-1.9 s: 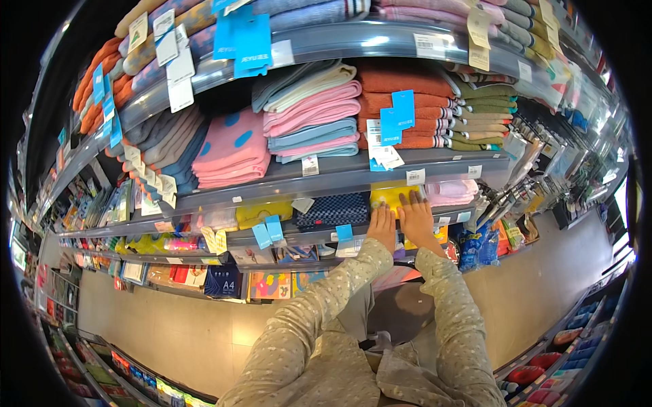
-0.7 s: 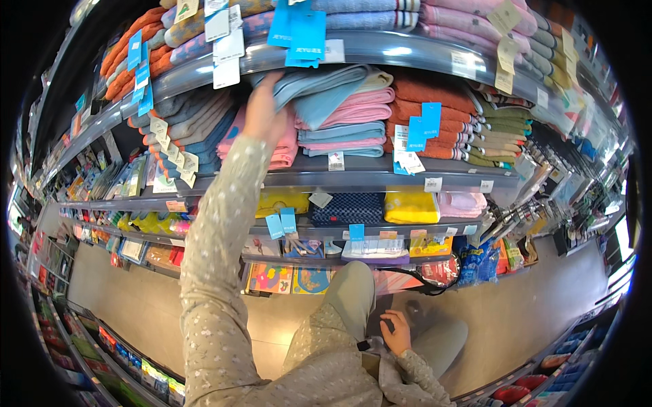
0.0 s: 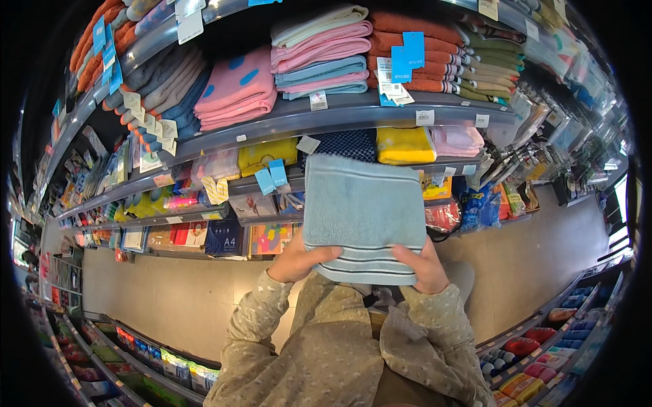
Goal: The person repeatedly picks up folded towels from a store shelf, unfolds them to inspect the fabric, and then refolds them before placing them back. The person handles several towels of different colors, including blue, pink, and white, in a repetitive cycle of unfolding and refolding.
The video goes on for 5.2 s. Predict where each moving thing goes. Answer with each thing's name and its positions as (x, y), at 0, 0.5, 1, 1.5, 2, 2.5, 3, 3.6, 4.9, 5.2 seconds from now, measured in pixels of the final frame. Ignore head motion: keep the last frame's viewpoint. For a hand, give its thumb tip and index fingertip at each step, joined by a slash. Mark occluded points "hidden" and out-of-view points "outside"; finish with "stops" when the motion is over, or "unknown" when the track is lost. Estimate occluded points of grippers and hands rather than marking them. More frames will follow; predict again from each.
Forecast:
light blue striped towel: (364, 218) (355, 250) (345, 256) (347, 255) (350, 252) (351, 252) (366, 244) (366, 244) (349, 247) (348, 250)
pale pink striped towel: (456, 137) (456, 137) (456, 137) (456, 137) (451, 135) (449, 135) (498, 174) (443, 255) (456, 145) (456, 144)
left hand: (335, 252)/(336, 219) (313, 251)/(328, 241) (322, 268)/(315, 254) (321, 264)/(307, 242) (328, 261)/(320, 244) (334, 262)/(328, 248) (370, 251)/(367, 236) (405, 239)/(432, 249) (334, 266)/(326, 247) (336, 272)/(323, 250)
right hand: (405, 243)/(396, 220) (384, 265)/(378, 250) (361, 269)/(366, 256) (465, 153)/(471, 158) (461, 132)/(476, 126) (455, 135)/(475, 137) (519, 179)/(522, 177) (459, 270)/(469, 269) (468, 137)/(464, 130) (466, 146)/(466, 141)

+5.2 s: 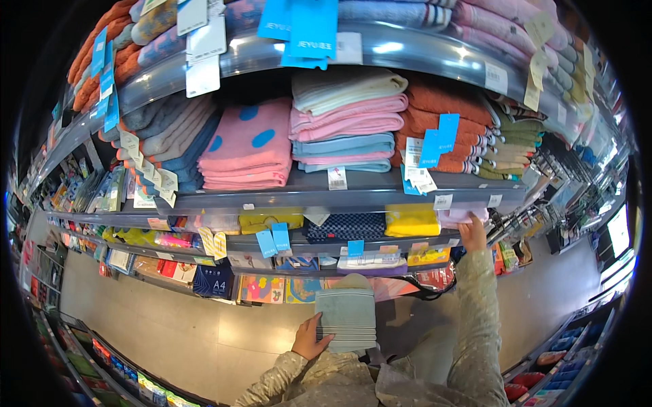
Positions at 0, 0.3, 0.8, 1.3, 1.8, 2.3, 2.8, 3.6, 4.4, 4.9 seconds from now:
light blue striped towel: (346, 318) (345, 319) (347, 319) (346, 322) (350, 330) (370, 291) (351, 318) (353, 313) (410, 332) (369, 355)
left hand: (332, 337)/(320, 315) (327, 334)/(314, 313) (317, 338)/(324, 321) (327, 341)/(326, 330) (350, 319)/(350, 314) (369, 267)/(372, 255) (352, 277)/(357, 261) (289, 250)/(292, 238) (267, 273)/(273, 262) (256, 284)/(264, 276)
right hand: (471, 215)/(471, 210) (397, 306)/(404, 296) (349, 348)/(349, 339) (364, 324)/(364, 321) (359, 326)/(363, 319) (378, 310)/(389, 289) (380, 323)/(381, 303) (399, 328)/(401, 317) (499, 328)/(518, 308) (464, 325)/(494, 308)

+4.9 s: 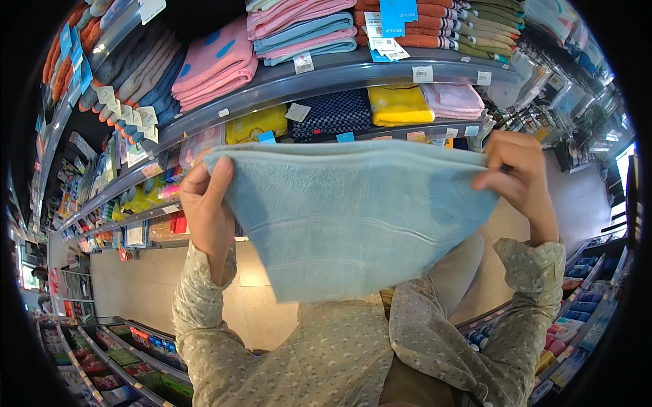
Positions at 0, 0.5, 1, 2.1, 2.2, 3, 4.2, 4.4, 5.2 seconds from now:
light blue striped towel: (348, 216) (336, 174) (344, 212) (342, 221) (339, 215) (349, 233) (356, 224) (366, 234) (352, 240)
left hand: (223, 162)/(232, 154) (207, 177)/(213, 169) (252, 146)/(243, 127) (286, 235)/(284, 226) (282, 225)/(280, 216) (305, 234)/(314, 243) unknown
right hand: (470, 191)/(501, 171) (486, 193)/(499, 177) (446, 163)/(454, 155) (394, 235)/(394, 230) (401, 222)/(402, 217) (392, 234)/(385, 238) (311, 247)/(303, 221) (325, 257)/(322, 236) (335, 293)/(323, 281)

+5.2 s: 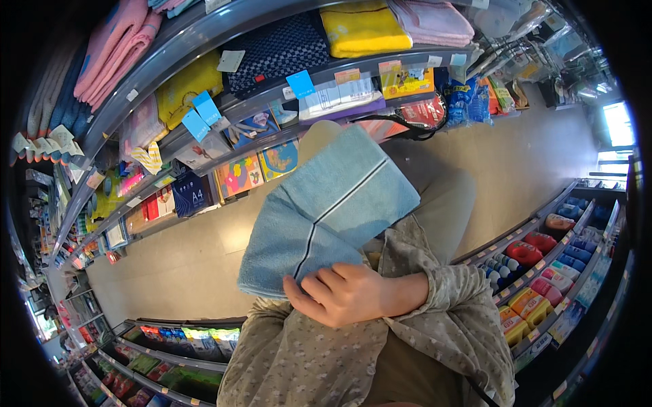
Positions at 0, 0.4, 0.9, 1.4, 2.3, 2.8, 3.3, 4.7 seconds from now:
light blue striped towel: (326, 212) (337, 204) (352, 183) (365, 176) (317, 193) stops
light blue towel with barcode tag: hidden hidden outside outside outside outside outside (389, 221)
left hand: (326, 171)/(351, 162) (319, 167)/(349, 157) (307, 172)/(340, 164) (344, 177)/(345, 166) (302, 198)/(278, 178) (249, 149)/(208, 118) (134, 35)/(116, 22) (167, 45)/(120, 18)
right hand: (315, 291)/(297, 280) (371, 174)/(384, 164) (382, 160)/(387, 155) (391, 187)/(392, 158) (336, 118)/(330, 85) outside outside unknown

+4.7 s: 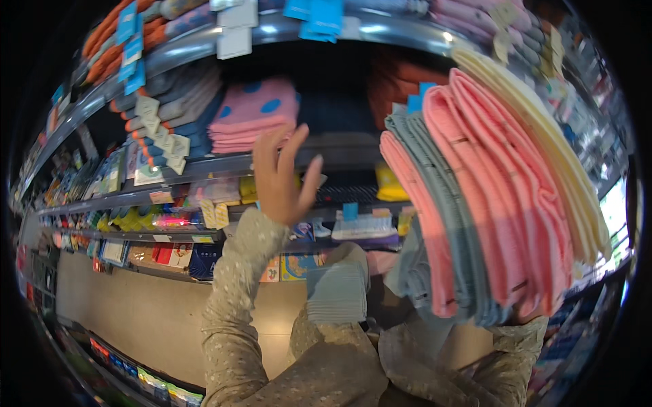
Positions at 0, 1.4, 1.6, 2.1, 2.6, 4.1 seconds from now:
light blue striped towel: (337, 291) (337, 291) (337, 291) (337, 291) (332, 293) (359, 216)
stack of pink, blue and cream towels: (489, 193) (458, 320) (461, 315) (455, 303) (401, 314) (402, 311)
light blue towel with barcode tag: (412, 270) (418, 325) (431, 324) (430, 315) (398, 302) (403, 283)
left hand: (321, 162)/(312, 130) (424, 317)/(424, 318) (431, 312)/(432, 312) (427, 298)/(428, 294) (355, 298)/(349, 276) (351, 207)/(344, 176)
right hand: (508, 256)/(532, 229) (447, 355)/(463, 338) (454, 348)/(475, 327) (451, 331)/(462, 319) (424, 322)/(420, 312) (423, 271)/(434, 229)

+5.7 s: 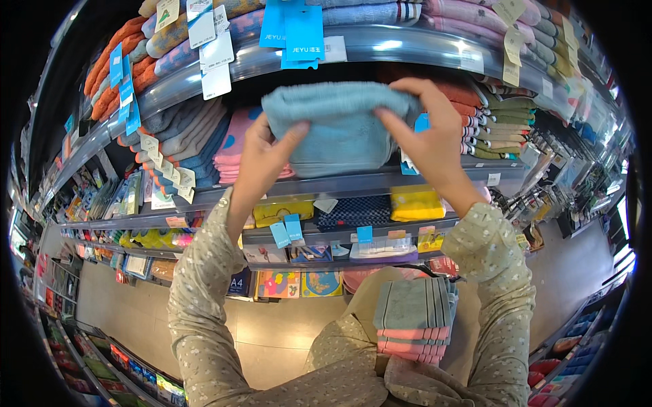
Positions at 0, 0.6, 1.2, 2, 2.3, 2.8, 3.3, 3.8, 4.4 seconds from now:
light blue striped towel: (338, 126) (344, 135) (346, 137) (345, 144) stops
light blue towel with barcode tag: (413, 303) (413, 303) (413, 303) (411, 284) (391, 290) (389, 295) (387, 297) (377, 285) (369, 299)
left hand: (306, 130)/(302, 111) (342, 153)/(340, 139) (349, 157)/(348, 138) (424, 296)/(431, 265) (379, 283)/(379, 261) (378, 288)/(390, 277) (383, 302)/(397, 294) (303, 261)/(316, 251) (322, 280)/(321, 262)
right hand: (386, 114)/(395, 93) (359, 168)/(361, 154) (398, 217)/(402, 203) (433, 292)/(435, 282) (455, 319)/(449, 268) (398, 317)/(406, 304) (390, 330)/(402, 310) (470, 287)/(478, 262) (444, 318)/(445, 303)

